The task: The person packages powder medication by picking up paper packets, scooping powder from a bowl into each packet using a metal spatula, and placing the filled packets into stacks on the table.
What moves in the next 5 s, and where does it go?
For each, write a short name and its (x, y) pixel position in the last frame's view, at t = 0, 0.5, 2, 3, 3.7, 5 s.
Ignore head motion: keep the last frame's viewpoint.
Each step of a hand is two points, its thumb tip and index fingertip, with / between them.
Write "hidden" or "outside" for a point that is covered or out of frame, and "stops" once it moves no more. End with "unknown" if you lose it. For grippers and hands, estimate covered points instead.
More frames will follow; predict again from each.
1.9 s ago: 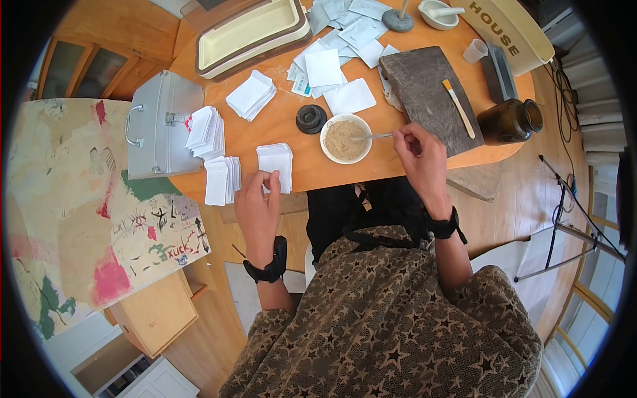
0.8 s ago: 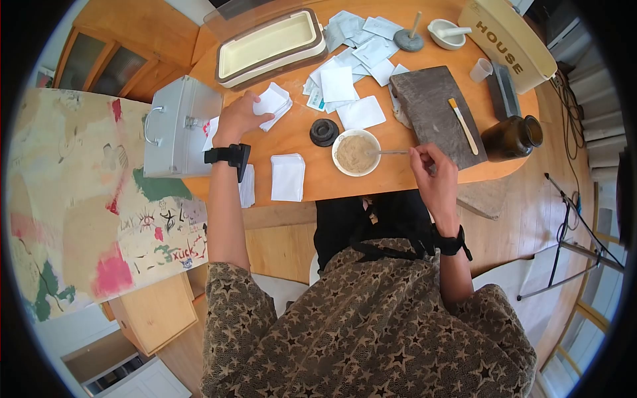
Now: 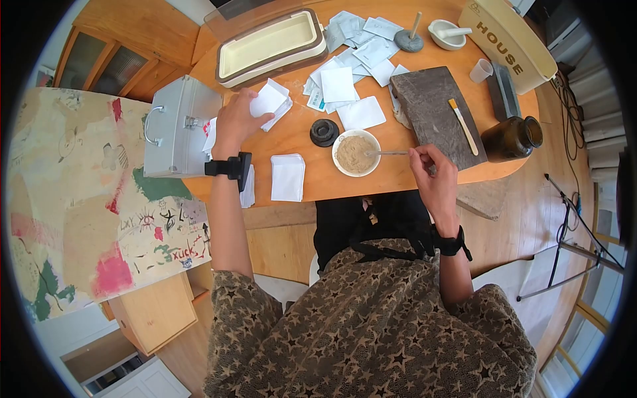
metal spatula: (392, 152) (393, 150) hidden (370, 165) (378, 152) hidden
white paper packet: (269, 99) (301, 133) (333, 162) (336, 163) (331, 162) (287, 178)
left hand: (272, 117)/(252, 97) (303, 155)/(285, 126) (329, 188)/(315, 151) (338, 188)/(319, 151) (336, 187)/(314, 152) (302, 197)/(276, 178)

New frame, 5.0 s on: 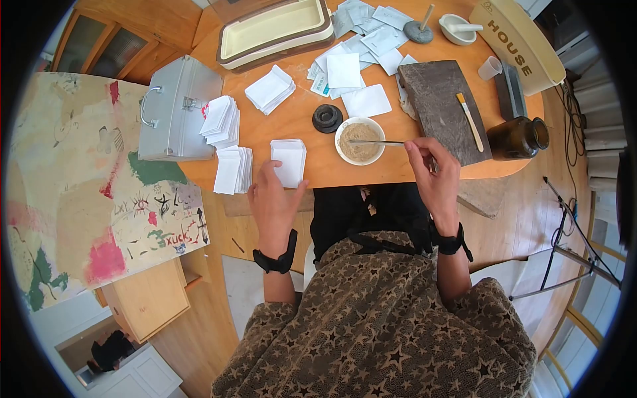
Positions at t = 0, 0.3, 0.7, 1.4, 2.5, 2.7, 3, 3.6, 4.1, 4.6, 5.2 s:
metal spatula: hidden (383, 141) (382, 141) (391, 141) (389, 141) (388, 141) (391, 142) (396, 142) (401, 142) (396, 134) (393, 137)
white paper packet: (269, 89) (269, 89) (269, 89) (269, 89) (269, 89) (269, 89) (269, 89) (269, 89) (274, 85) (328, 136) (345, 144)
left hand: (302, 183)/(275, 163) (303, 185)/(281, 170) (299, 184)/(287, 176) (298, 183)/(286, 174) (292, 169)/(281, 185) (288, 162)/(277, 179) (272, 125)/(260, 110) (273, 100)/(258, 84) (273, 102)/(258, 81) (325, 160)/(311, 127) (339, 169)/(324, 132)

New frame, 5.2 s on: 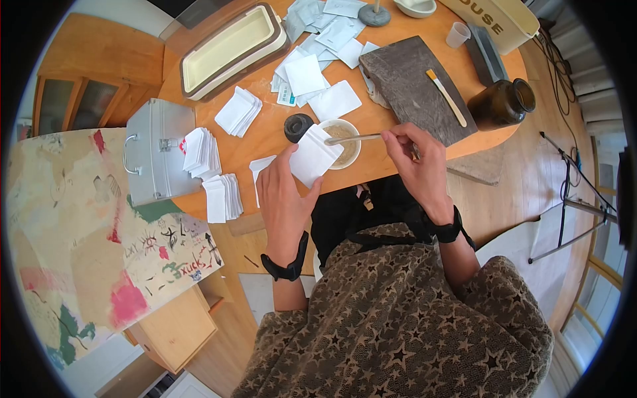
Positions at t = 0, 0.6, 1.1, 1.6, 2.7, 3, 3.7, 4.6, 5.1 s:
metal spatula: (360, 137) (356, 132) (342, 129) (362, 102) (355, 129) stops
white paper packet: (315, 155) (312, 148) (302, 140) (265, 151) (249, 190) (249, 190) (247, 190) (238, 198) (238, 198)
left hand: (317, 180)/(292, 147) (330, 169)/(296, 136) (332, 150)/(295, 117) (309, 157)/(265, 128) (286, 196)/(259, 189) (285, 196)/(255, 189) (285, 196)/(256, 191) (281, 193)/(251, 186) (277, 188)/(248, 179)
right hand: (384, 136)/(391, 141) (379, 127)/(388, 129) (370, 132)/(373, 128) (397, 100)/(401, 100) (381, 123)/(385, 124) (377, 124)/(383, 125) stops

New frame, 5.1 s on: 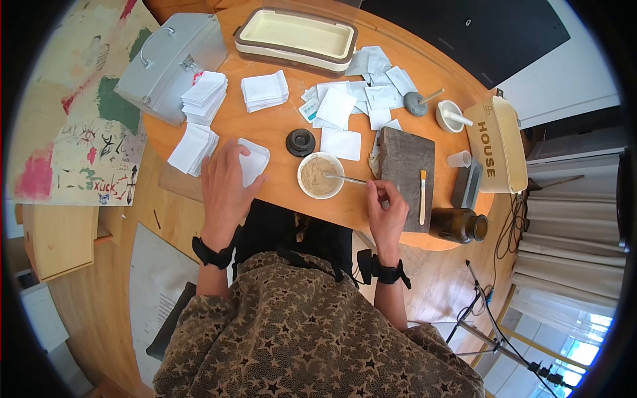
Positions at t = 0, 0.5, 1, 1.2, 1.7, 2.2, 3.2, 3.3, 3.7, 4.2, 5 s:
metal spatula: (349, 179) (354, 181) (357, 184) (357, 183) (358, 183) (357, 184) (363, 176) (364, 176) (364, 176) (357, 184) (363, 175)
white paper packet: (265, 89) (265, 89) (265, 89) (265, 89) (269, 87) (268, 86) (318, 163) (319, 164) (321, 168) (327, 170) (299, 158)
left hand: (258, 178)/(242, 153) (255, 102)/(250, 75) (260, 102)/(257, 75) (259, 99)/(257, 73) (259, 102)/(259, 73) (258, 101)/(256, 74) (303, 182)/(307, 142) (303, 183)/(308, 143) (305, 188)/(308, 148) (312, 193)/(317, 149) (292, 183)/(285, 141)
right hand: (370, 183)/(374, 188) (374, 186)/(376, 190) (377, 190)/(378, 193) (377, 190)/(378, 193) (377, 190)/(378, 194) (377, 190)/(378, 194) (389, 186)/(389, 190) (391, 186)/(390, 190) (390, 185)/(389, 189) (373, 193)/(375, 191) (394, 189)/(393, 192)

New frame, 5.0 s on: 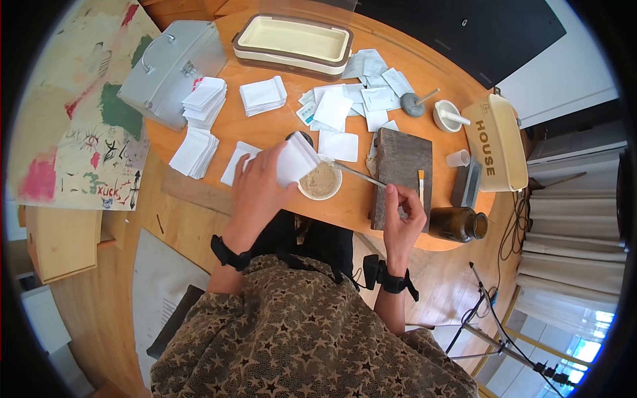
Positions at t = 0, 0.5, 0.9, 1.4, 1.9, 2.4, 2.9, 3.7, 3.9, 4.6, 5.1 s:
metal spatula: (358, 174) (353, 181) (353, 181) (351, 182) (351, 182) (351, 183) (352, 184) (353, 183) (357, 185) stops
white paper packet: (296, 159) (239, 160) (247, 168) stops
left hand: (289, 184)/(281, 143) (242, 182)/(222, 149) (246, 194)/(228, 162) (235, 199)/(225, 169) (236, 197)/(223, 169) (239, 197)/(226, 168) (239, 200)/(226, 166) (254, 121)/(252, 91) (261, 100)/(262, 70) (260, 109)/(259, 83) (258, 108)/(257, 82)
right hand: (389, 187)/(389, 190) (378, 188)/(379, 192) (374, 189)/(377, 192) (372, 187)/(375, 191) (369, 186)/(372, 190) (369, 186)/(372, 191) (371, 187)/(374, 192) (374, 189)/(376, 193) (378, 191)/(379, 196) stops

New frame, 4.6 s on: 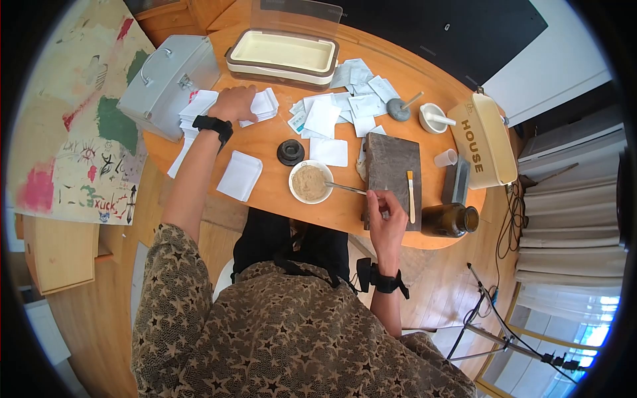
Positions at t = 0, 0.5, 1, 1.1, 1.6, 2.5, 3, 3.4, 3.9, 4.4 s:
metal spatula: (349, 189) (349, 188) (349, 188) (349, 188) (351, 188) (357, 177) (358, 180) (353, 185) (364, 178) (350, 181)
white paper packet: (261, 102) (261, 103) (261, 102) (261, 102) (269, 98) (314, 172) (317, 174) (324, 173) (311, 166) (240, 170)
left hand: (253, 120)/(251, 95) (251, 119)/(250, 94) (255, 118)/(252, 92) (254, 118)/(250, 94) (259, 119)/(258, 90) (303, 192)/(310, 154) (305, 195)/(313, 157) (315, 193)/(320, 156) (303, 190)/(302, 150) (243, 188)/(224, 165)
right hand: (371, 193)/(373, 197) (371, 193)/(372, 197) (371, 193)/(372, 198) (371, 193)/(372, 199) (372, 194)/(372, 198) (383, 188)/(382, 191) (383, 188)/(383, 192) (369, 191)/(372, 191) (389, 188)/(388, 191) (375, 189)/(375, 193)

